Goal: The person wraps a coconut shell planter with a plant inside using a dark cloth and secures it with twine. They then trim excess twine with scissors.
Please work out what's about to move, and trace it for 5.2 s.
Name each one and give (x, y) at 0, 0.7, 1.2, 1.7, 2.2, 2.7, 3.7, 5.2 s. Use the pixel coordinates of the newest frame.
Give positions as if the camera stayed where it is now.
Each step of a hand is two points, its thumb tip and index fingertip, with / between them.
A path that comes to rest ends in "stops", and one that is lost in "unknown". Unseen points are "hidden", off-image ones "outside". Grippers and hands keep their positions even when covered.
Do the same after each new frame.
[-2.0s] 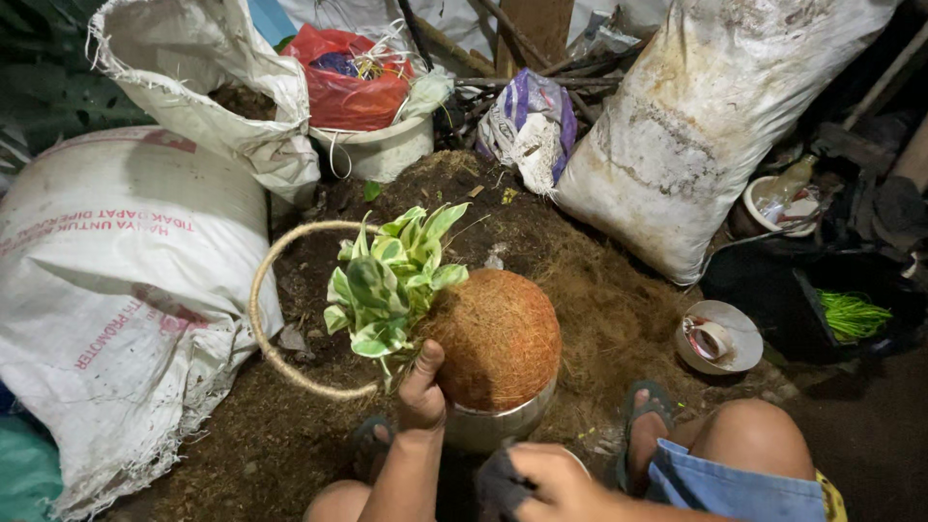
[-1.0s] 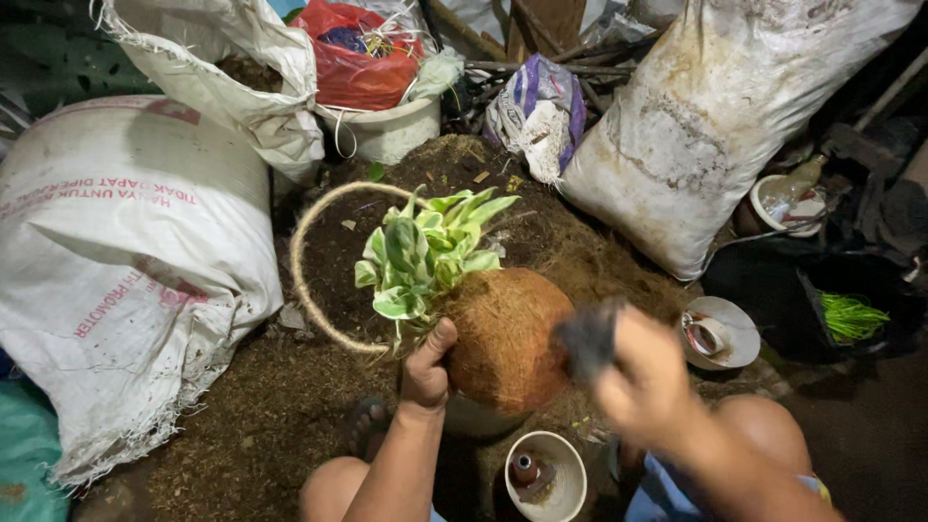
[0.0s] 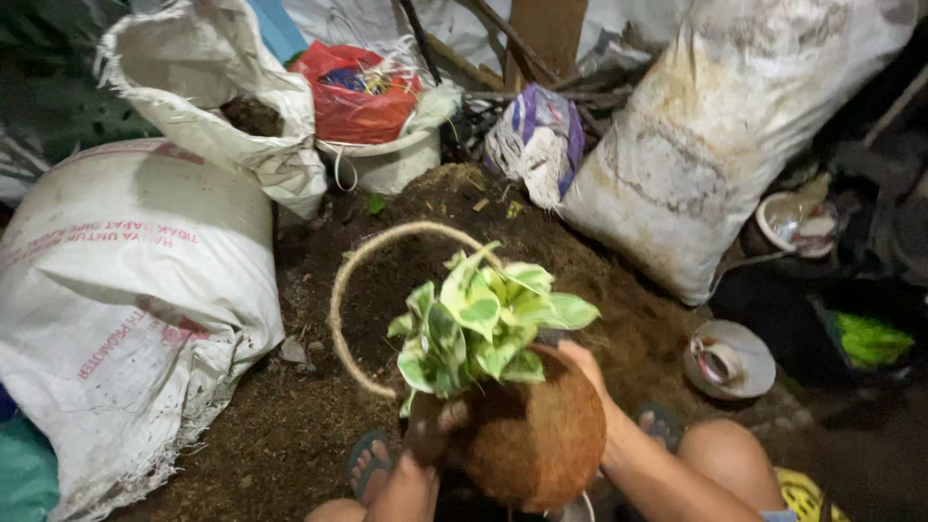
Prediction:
coconut fiber planter with leafy plant and rope handle: (515, 399) (507, 375) (489, 389) (473, 381) (486, 364) (466, 368) (512, 393) (503, 402)
dark cloth: (539, 435) (594, 336) (535, 327) (573, 320) (546, 477) (505, 467) (578, 343) (555, 335)
left hand: (462, 398)/(452, 346) (465, 363)/(464, 330) (442, 391)/(469, 352) (427, 391)/(454, 354) (414, 369)/(432, 329) (404, 372)/(424, 334) (490, 390)/(480, 375) (469, 389)/(483, 382)
right hand: (542, 339)/(515, 327) (585, 338)/(573, 330) (533, 333)/(534, 337) (565, 336)/(553, 329) (554, 486)/(536, 463) (499, 477)/(478, 448) (578, 353)/(564, 335) (554, 347)/(536, 335)

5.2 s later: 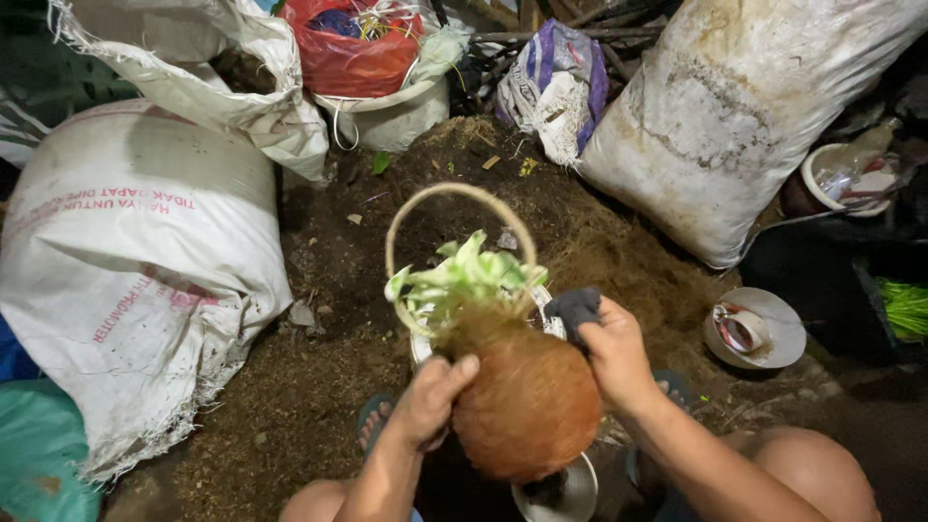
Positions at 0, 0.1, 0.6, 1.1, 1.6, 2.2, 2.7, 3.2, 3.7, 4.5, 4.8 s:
coconut fiber planter with leafy plant and rope handle: (513, 377) (506, 381) (512, 400) (469, 351) (502, 397) (495, 397) (497, 403) (420, 330) (502, 404) (511, 392) (499, 399)
dark cloth: (574, 309) (566, 317) (571, 305) (501, 474) (544, 319) (536, 335) (513, 343) (493, 480) (541, 333) (569, 315) (535, 337)
left hand: (475, 364)/(494, 354) (472, 378)/(488, 340) (469, 396)/(496, 350) (439, 358)/(453, 325) (454, 390)/(478, 332) (479, 385)/(484, 353) (447, 393)/(466, 345) (390, 349)/(385, 312) (470, 373)/(480, 336) (470, 387)/(495, 340) (456, 393)/(477, 339)
right hand: (572, 322)/(553, 308) (559, 326)/(547, 318) (561, 314)/(552, 306) (502, 457)/(488, 438) (534, 339)/(516, 322) (526, 337)/(520, 337) (511, 367)/(501, 362) (517, 487)/(509, 471) (536, 344)/(526, 336) (560, 324)/(547, 309) (527, 350)/(525, 328)

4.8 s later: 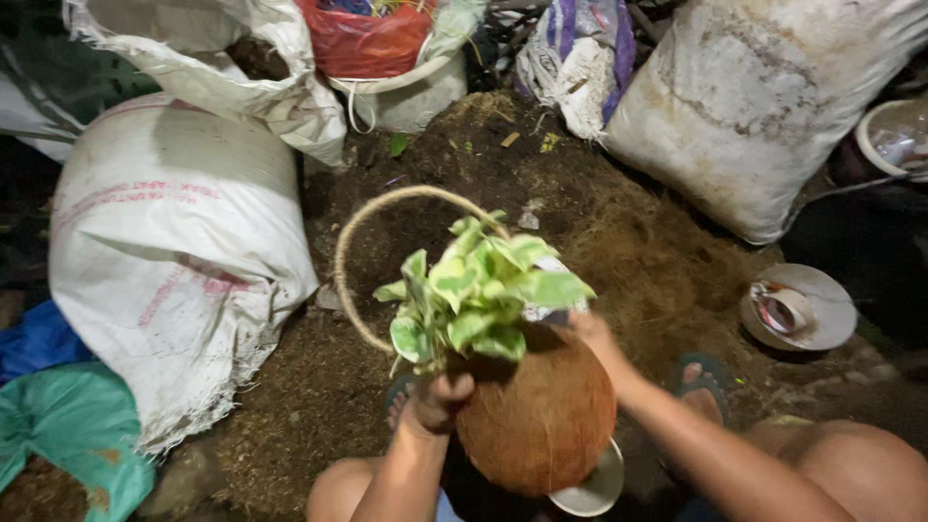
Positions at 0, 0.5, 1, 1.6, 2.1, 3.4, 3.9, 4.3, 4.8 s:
coconut fiber planter with leafy plant and rope handle: (519, 380) (501, 370) (498, 345) (521, 368) (505, 355) (544, 387) (547, 392) (549, 391) (540, 385)
dark cloth: (558, 318) (551, 407) (527, 450) (565, 299) (545, 393) (586, 315) (602, 318) (605, 302) (570, 302)
left hand: (476, 374)/(497, 319) (474, 358)/(485, 323) (472, 342)/(474, 303) (499, 347)/(510, 314) (507, 333)/(496, 303) (496, 360)/(527, 335) (510, 369)/(524, 348) (517, 375)/(529, 348) (498, 374)/(508, 347)
right hand: (550, 331)/(549, 308) (578, 427)/(551, 403) (525, 429)/(518, 401) (542, 325)/(538, 305) (563, 415)/(544, 389) (585, 325)/(564, 310) (586, 329)/(575, 313) (601, 310)/(585, 296) (568, 318)/(559, 310)

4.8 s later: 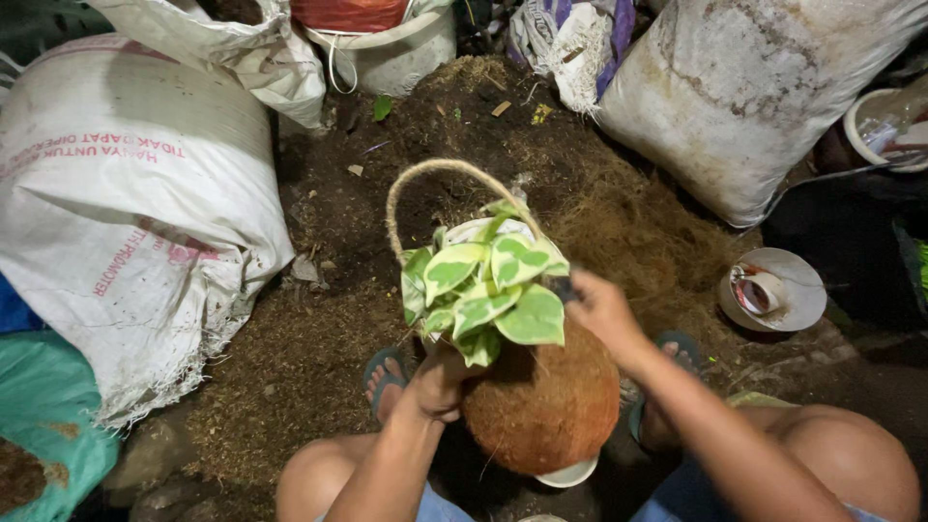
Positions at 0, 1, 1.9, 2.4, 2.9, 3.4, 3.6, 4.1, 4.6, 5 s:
coconut fiber planter with leafy plant and rope handle: (531, 371) (499, 325) (506, 324) (525, 370) (507, 349) (539, 343) (528, 348) (519, 337) (520, 362) (502, 326)
dark cloth: (563, 287) (510, 427) (514, 432) (593, 260) (545, 448) (603, 270) (595, 283) (585, 283) (576, 284) (525, 438)
left hand: (488, 360)/(499, 332) (460, 327)/(463, 304) (474, 321)/(470, 291) (475, 348)/(483, 304) (458, 318)/(462, 271) (496, 352)/(489, 310) (506, 352)/(501, 311) (494, 369)/(497, 305) (472, 334)/(465, 277) (464, 319)/(454, 267)
right hand: (559, 304)/(551, 295) (513, 415)/(504, 394) (520, 417)/(511, 397) (559, 306)/(561, 283) (571, 463)/(555, 437) (596, 283)/(581, 276) (586, 286)/(574, 280) (551, 344)/(535, 317) (580, 307)/(564, 295) (523, 431)/(516, 422)

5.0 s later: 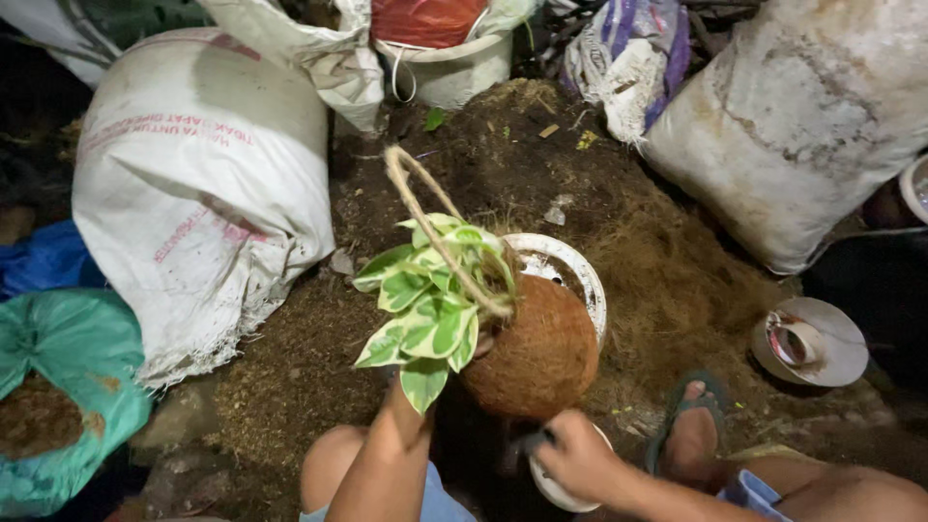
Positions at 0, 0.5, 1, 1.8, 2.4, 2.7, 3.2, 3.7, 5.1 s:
coconut fiber planter with leafy plant and rope handle: (515, 331) (520, 382) (501, 347) (493, 356) (500, 325) (519, 374) (509, 301) (540, 355) (534, 300)
dark cloth: (528, 444) (556, 287) (594, 410) (586, 408) (551, 454) (590, 281) (551, 391) hidden (562, 262)
left hand: (478, 320)/(471, 267) (478, 339)/(478, 286) (464, 321)/(460, 274) (459, 327)/(456, 281) (476, 323)/(477, 282) (485, 321)/(484, 281) (482, 289)/(471, 248) (499, 335)/(503, 292) (510, 335)/(545, 304)
right hand: (527, 436)/(520, 427) (552, 306)/(542, 294) (595, 415)/(585, 413) (594, 425)/(587, 412) (562, 461)/(556, 451) (586, 300)/(575, 292) (564, 408)/(546, 392) (540, 319)/(530, 310) (551, 273)/(556, 258)

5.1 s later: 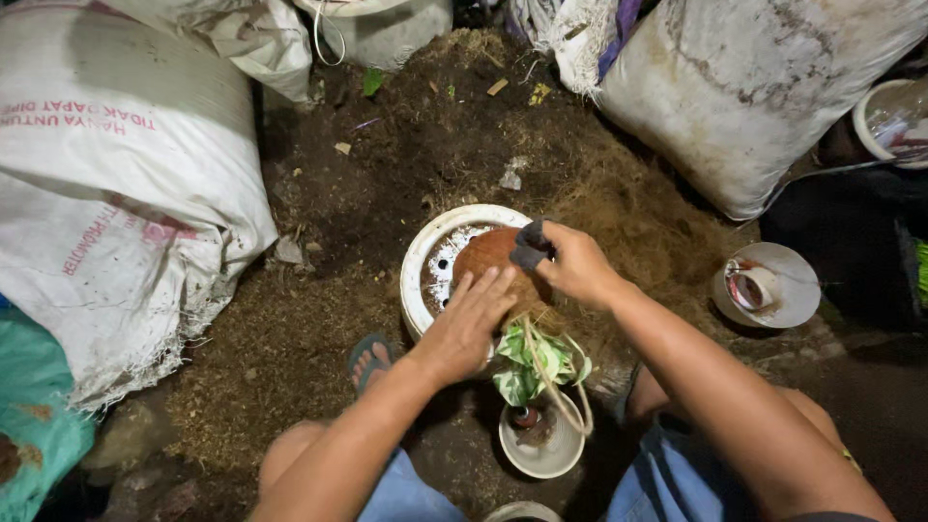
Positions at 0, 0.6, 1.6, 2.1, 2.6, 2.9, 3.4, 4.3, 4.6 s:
dark cloth: (531, 245) (516, 260) (579, 289) (565, 259) (583, 233) (568, 214) (642, 196) (660, 205) (589, 243)
left hand: (482, 325)/(515, 291) (460, 294)/(457, 304) (512, 272)/(515, 235) (545, 284)/(557, 268) (542, 288)/(555, 287) (541, 289)/(551, 292) (515, 274)/(524, 277) (514, 261)/(524, 251) (525, 264)/(532, 254)
right hand: (520, 258)/(525, 241) (503, 276)/(513, 254) (596, 301)/(588, 284) (573, 276)/(556, 267) (582, 237)/(567, 226) (571, 231)/(566, 209) (623, 217)/(609, 204) (651, 208)/(646, 196) (585, 251)/(577, 241)

